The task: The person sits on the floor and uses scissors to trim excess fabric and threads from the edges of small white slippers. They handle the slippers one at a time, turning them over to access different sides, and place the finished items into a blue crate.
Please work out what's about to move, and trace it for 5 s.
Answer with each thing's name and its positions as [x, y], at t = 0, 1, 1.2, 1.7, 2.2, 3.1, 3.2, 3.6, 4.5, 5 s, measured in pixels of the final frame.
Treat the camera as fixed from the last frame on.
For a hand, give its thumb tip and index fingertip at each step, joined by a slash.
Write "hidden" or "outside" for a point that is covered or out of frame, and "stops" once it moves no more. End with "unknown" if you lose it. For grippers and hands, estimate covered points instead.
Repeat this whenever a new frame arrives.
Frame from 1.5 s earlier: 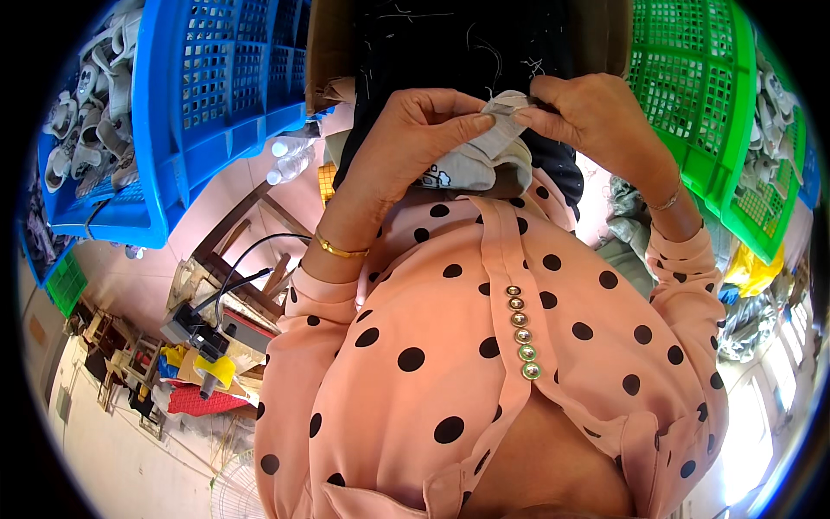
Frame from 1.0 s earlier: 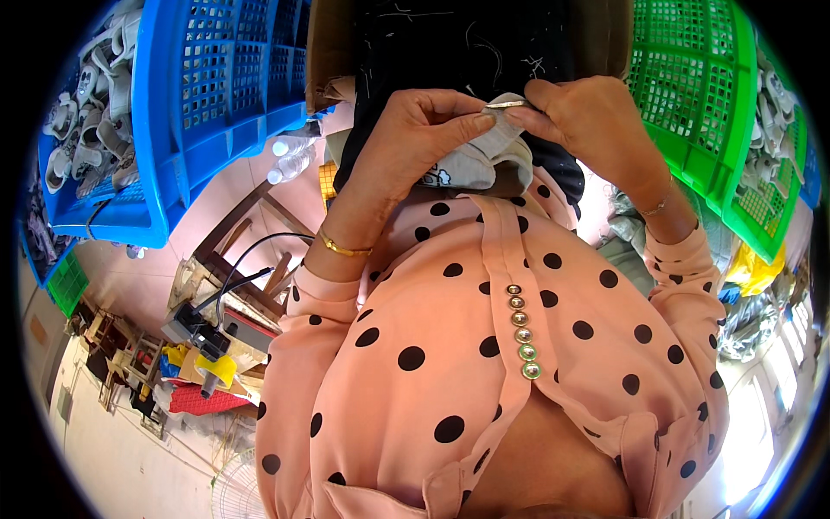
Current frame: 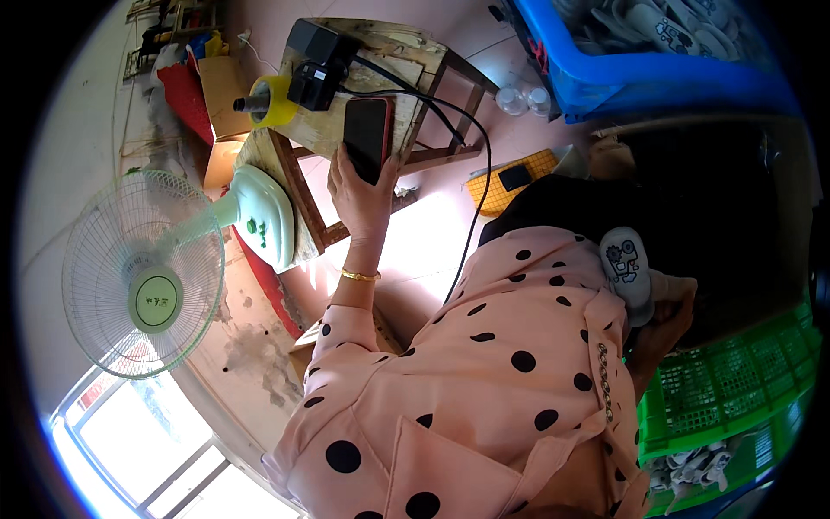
small white slipper with tractor print: [632, 275] [652, 284] [657, 308] [652, 316] [637, 300] [627, 288] [627, 287] [624, 285] [637, 277] [616, 273]
metal thread snips: hidden hidden hidden hidden [699, 311] [670, 295] [670, 295] [667, 291] [703, 295] [658, 285]
left hand: [393, 160]/[343, 143] [616, 249]/[622, 192] [669, 295]/[684, 261] [685, 301]/[682, 294] [662, 300]/[664, 290] [659, 278]/[660, 270] [659, 277]/[659, 270] [656, 272]/[657, 268] [669, 249]/[675, 238] [659, 256]/[646, 258]
right hand: [675, 296]/[677, 288] [703, 301]/[694, 299] [704, 305]/[694, 303] [699, 305]/[693, 296] [692, 301]/[681, 297] [659, 294]/[674, 321] [658, 294]/[675, 320] [658, 290]/[674, 316] [692, 285]/[676, 286] [644, 276]/[648, 277]

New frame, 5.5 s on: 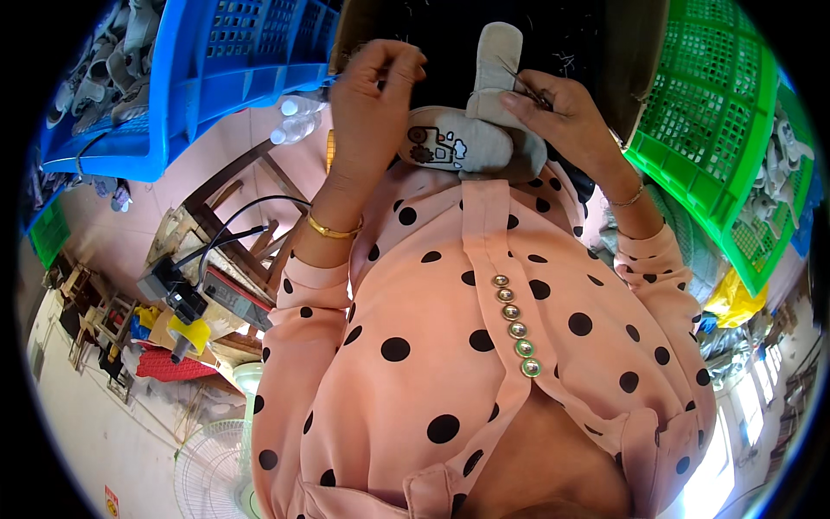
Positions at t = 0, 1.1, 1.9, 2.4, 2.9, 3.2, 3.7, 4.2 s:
small white slipper with tractor print: [472, 138] [498, 134] [485, 130] [497, 135] [504, 117] [529, 75] [619, 68] [520, 71]
metal thread snips: [529, 90] [515, 84] [547, 61] [560, 57] [571, 37] [610, 40] [712, 15] [597, 50]
left hand: [425, 64]/[425, 59] [471, 99]/[472, 92] [429, 76]/[423, 73] [499, 94]/[489, 93] [487, 60]/[481, 66] [505, 64]/[493, 40] [589, 90]/[577, 41] [531, 164]/[566, 137]
right hand: [500, 101]/[515, 105] [513, 97]/[551, 87] [527, 76]/[559, 63] [529, 70]/[525, 77] [543, 47]/[537, 36] [551, 39]/outside [653, 4]/outside [577, 59]/[557, 66]

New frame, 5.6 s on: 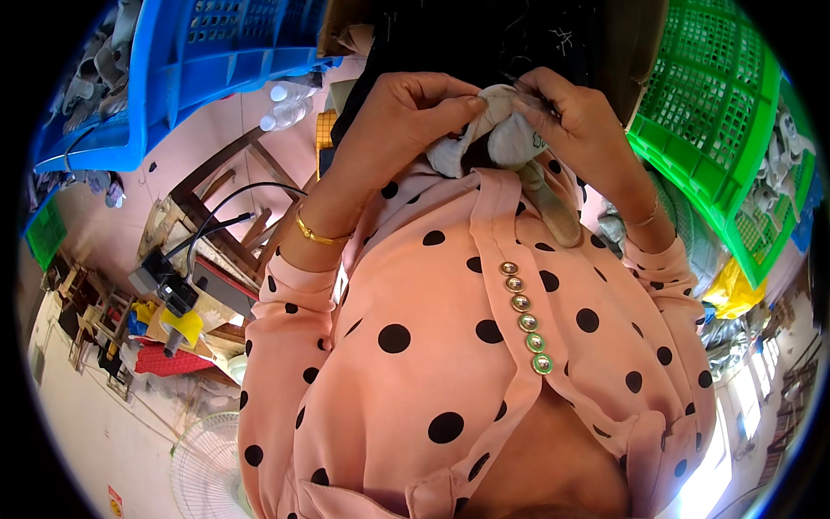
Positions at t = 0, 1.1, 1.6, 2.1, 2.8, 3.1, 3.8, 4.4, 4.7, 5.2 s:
metal thread snips: [536, 99] [513, 94] [544, 86] [537, 84] [520, 86] [520, 90] [529, 91] [518, 94] [531, 63] [519, 94]
left hand: [480, 109]/[487, 103] [468, 107]/[476, 99] [485, 102]/[489, 88] [489, 83]/[482, 88] [472, 91]/[482, 89] [471, 92]/[481, 90] [465, 97]/[475, 93] [464, 97]/[476, 95] [473, 105]/[485, 100] [471, 103]/[480, 96]
right hand: [514, 105]/[528, 96] [504, 110]/[546, 107] [514, 95]/[519, 92] [512, 90]/[523, 93] [515, 101]/[566, 96] [510, 107]/[559, 104] [514, 105]/[562, 100] [506, 109]/[549, 102] [501, 86]/[548, 95] [515, 111]/[565, 100]

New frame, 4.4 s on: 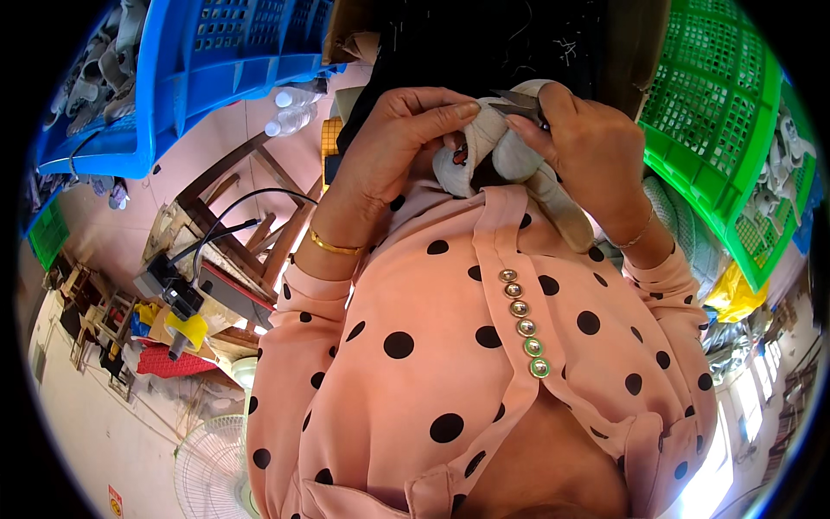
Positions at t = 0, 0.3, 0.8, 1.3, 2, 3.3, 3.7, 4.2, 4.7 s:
small white slipper with tractor print: [499, 143] [503, 147] [503, 147] [502, 146] [502, 147] [504, 153] [515, 135] [545, 119] [547, 62]
metal thread snips: [521, 105] [535, 75] [523, 105] [521, 106] [524, 106] [504, 104] [588, 93] [602, 100] [636, 131]
left hand: [469, 109]/[481, 105] [478, 116]/[489, 111] [476, 115]/[484, 107] [474, 114]/[482, 106] [470, 113]/[482, 107] [483, 124]/[494, 113] [469, 97]/[481, 95] [523, 107]/[528, 99] [542, 123]/[512, 54]
right hand: [510, 120]/[552, 113] [505, 98]/[551, 106] [519, 122]/[567, 111] [520, 123]/[566, 109] [526, 125]/[571, 110] [513, 110]/[514, 85] [560, 92]/[573, 85] [570, 98]/[577, 100] [602, 101]/[624, 102]

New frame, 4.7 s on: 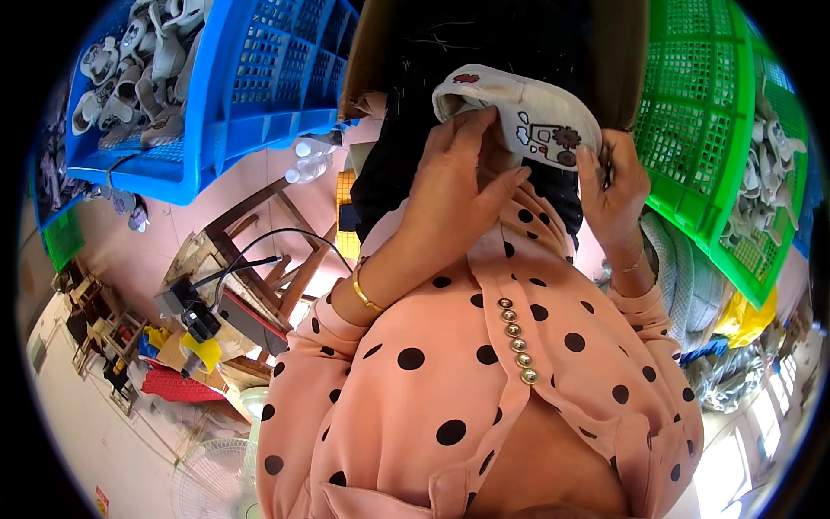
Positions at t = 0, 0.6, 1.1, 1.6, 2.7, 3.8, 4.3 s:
small white slipper with tractor print: [521, 117] [494, 115] [472, 111] [523, 148] [503, 186] [514, 186] [513, 186]
metal thread snips: [604, 169] [576, 185] [567, 151] [557, 120] [570, 151] [551, 134] [549, 134]
left hand: [518, 172]/[491, 114] [536, 188]/[527, 141] [504, 179]/[496, 148] [510, 218]/[506, 196] [522, 146]/[521, 137] stops
right hand: [572, 146]/[592, 144] [557, 195]/[558, 168] [584, 218]/[572, 193] [553, 137]/[567, 128] [568, 165]/[604, 153] [564, 143]/[580, 131] [567, 142]/[578, 132]

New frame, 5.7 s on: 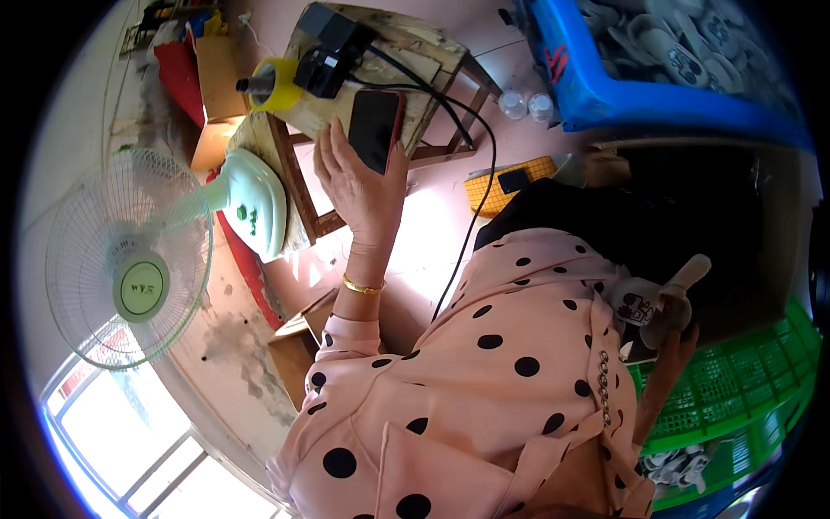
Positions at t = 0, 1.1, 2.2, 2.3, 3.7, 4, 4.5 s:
small white slipper with tractor print: [652, 305] [662, 302] [669, 288] [668, 291] [656, 268] [670, 280] [713, 470]
smartphone in red case: [373, 130] [368, 135] [397, 151] [397, 151] [397, 151] [397, 151] hidden
left hand: [392, 142]/[341, 120] [422, 146]/[338, 126] [635, 305]/[657, 312] [634, 300]/[654, 309] [613, 291]/[628, 293] [621, 299]/[633, 304] [687, 13]/[685, 6]
right hand: [674, 329]/[682, 314] [681, 323]/[694, 306] [685, 309]/[700, 299] [680, 308]/[696, 298] [670, 299]/[691, 268] [678, 308]/[702, 280] [700, 477]/[711, 453]

